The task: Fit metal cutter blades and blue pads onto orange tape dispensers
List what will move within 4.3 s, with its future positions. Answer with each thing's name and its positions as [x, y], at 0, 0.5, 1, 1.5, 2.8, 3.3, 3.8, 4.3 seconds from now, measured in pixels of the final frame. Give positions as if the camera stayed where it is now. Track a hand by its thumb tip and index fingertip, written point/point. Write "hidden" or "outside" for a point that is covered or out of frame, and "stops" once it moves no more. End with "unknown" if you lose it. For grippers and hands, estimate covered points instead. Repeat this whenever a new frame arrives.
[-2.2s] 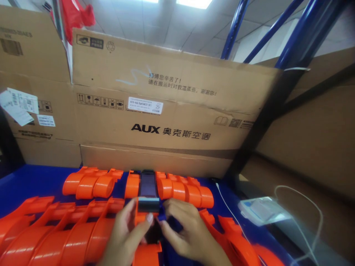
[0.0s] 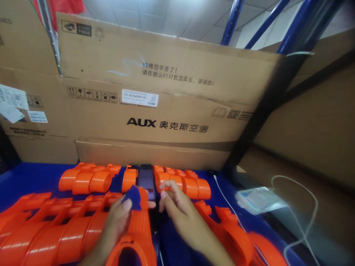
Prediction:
orange tape dispenser: hidden hidden [142, 238] [141, 236] [157, 224] [135, 207] [141, 196] [141, 196]
large blue pad: hidden hidden [164, 211] [156, 211] [158, 201] [157, 212] [151, 213] [150, 213]
right hand: [163, 191]/[159, 193] [162, 238]/[156, 236] [172, 196]/[173, 191] [158, 198]/[164, 200] [159, 207]/[157, 192] [153, 233]/[156, 188] [150, 226]/[150, 193] [149, 227]/[150, 191]

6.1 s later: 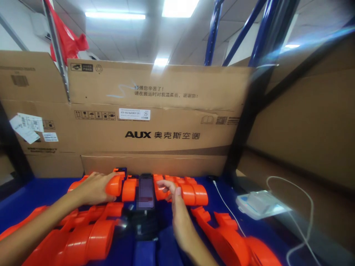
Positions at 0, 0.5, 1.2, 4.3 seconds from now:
left hand: [115, 194]/[121, 174] [117, 194]/[123, 172] [116, 195]/[120, 175] [109, 183]/[123, 193]
right hand: [179, 187]/[159, 183] [178, 187]/[156, 191] [177, 187]/[154, 193] [138, 226]/[139, 226]

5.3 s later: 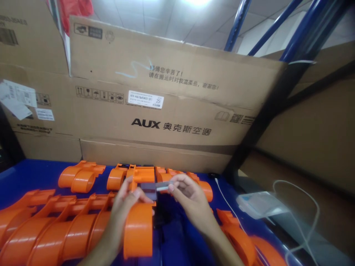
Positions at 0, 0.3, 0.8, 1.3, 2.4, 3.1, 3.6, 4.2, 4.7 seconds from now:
orange tape dispenser: [138, 216] [144, 221] [142, 223] [142, 223] [144, 224] [142, 225] [146, 227] [151, 229] [153, 234]
metal cutter blade: [163, 186] [170, 179] [173, 181] [171, 183] [159, 179] [151, 178] [152, 180] [153, 183] [154, 187]
left hand: [144, 187]/[140, 183] [147, 190]/[144, 182] [147, 186]/[146, 179] [145, 186]/[146, 184] [144, 187]/[139, 180] [145, 187]/[146, 192] unknown
right hand: [170, 184]/[173, 184] [179, 181]/[179, 178] [177, 182]/[177, 176] [175, 184]/[174, 178] [172, 184]/[167, 179] [165, 193]/[159, 183] [163, 222]/[160, 215] [168, 195]/[165, 184] [165, 199]/[162, 186]

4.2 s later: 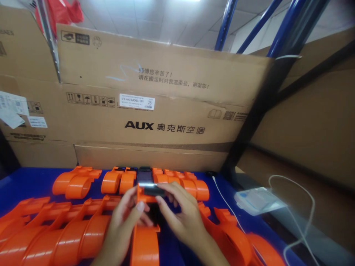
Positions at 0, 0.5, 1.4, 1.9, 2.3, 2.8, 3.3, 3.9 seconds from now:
black roller: [154, 191] [150, 195] [142, 189] [142, 189] [142, 192] [142, 193] [144, 195] [145, 196]
small blue pad: hidden hidden hidden [160, 194] [159, 192] [154, 201] [156, 202] [157, 200]
left hand: [143, 198]/[141, 187] [150, 206]/[149, 190] [143, 196]/[141, 193] [144, 196]/[141, 192] [144, 198]/[140, 192] [144, 199]/[142, 194] [146, 200]/[143, 192] [147, 199]/[142, 185]
right hand: [160, 196]/[157, 186] [157, 200]/[153, 188] [168, 202]/[173, 205] [162, 189]/[162, 191] [161, 191]/[164, 186] [159, 201]/[159, 203] [160, 205]/[159, 211] [167, 192]/[162, 183]

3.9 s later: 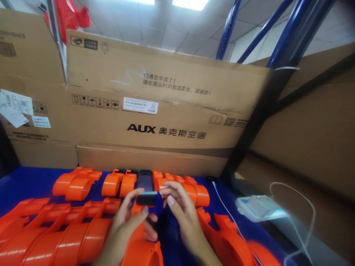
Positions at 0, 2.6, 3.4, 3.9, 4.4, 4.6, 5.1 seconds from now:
orange tape dispenser: [141, 240] [142, 239] [143, 236] [158, 226] [159, 227] [160, 229] [149, 211]
small blue pad: [159, 204] [132, 206] [138, 203] [137, 201] [139, 203] [139, 204] [139, 219]
large blue pad: hidden [160, 218] [157, 207] [162, 196] [160, 201] [160, 204] [164, 209]
left hand: [149, 203]/[143, 189] [135, 200]/[143, 190] [141, 199]/[148, 192] [137, 199]/[137, 187] [144, 202]/[139, 188] [144, 204]/[139, 187] [143, 216]/[136, 185]
right hand: [169, 196]/[164, 187] [167, 207]/[162, 203] [157, 201]/[159, 193] [164, 201]/[161, 190] [160, 208]/[156, 194] [159, 209]/[156, 195] [158, 219]/[162, 185]

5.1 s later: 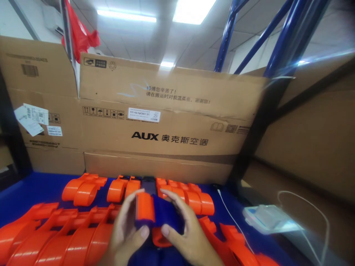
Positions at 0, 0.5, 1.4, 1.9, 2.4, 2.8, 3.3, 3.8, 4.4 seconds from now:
orange tape dispenser: [152, 216] [151, 202] [149, 202] [143, 205] [160, 208] [155, 206] [126, 195] [98, 184] [97, 188]
large blue pad: [167, 214] [161, 217] [159, 217] [163, 216] [174, 194] [168, 192] [143, 175] hidden hidden
left hand: [146, 220]/[140, 191] [148, 211]/[140, 191] [144, 211]/[136, 195] [145, 217]/[138, 190] [157, 238]/[152, 201] [154, 233]/[148, 193] [116, 216]/[127, 182] [95, 194]/[106, 173] [91, 196]/[104, 173]
right hand: [161, 224]/[165, 191] [156, 225]/[159, 196] [154, 229]/[158, 198] [156, 230]/[164, 194] [182, 201]/[171, 193] [173, 194]/[172, 210] [174, 196]/[160, 205] [176, 194]/[161, 199] [177, 195]/[162, 201]

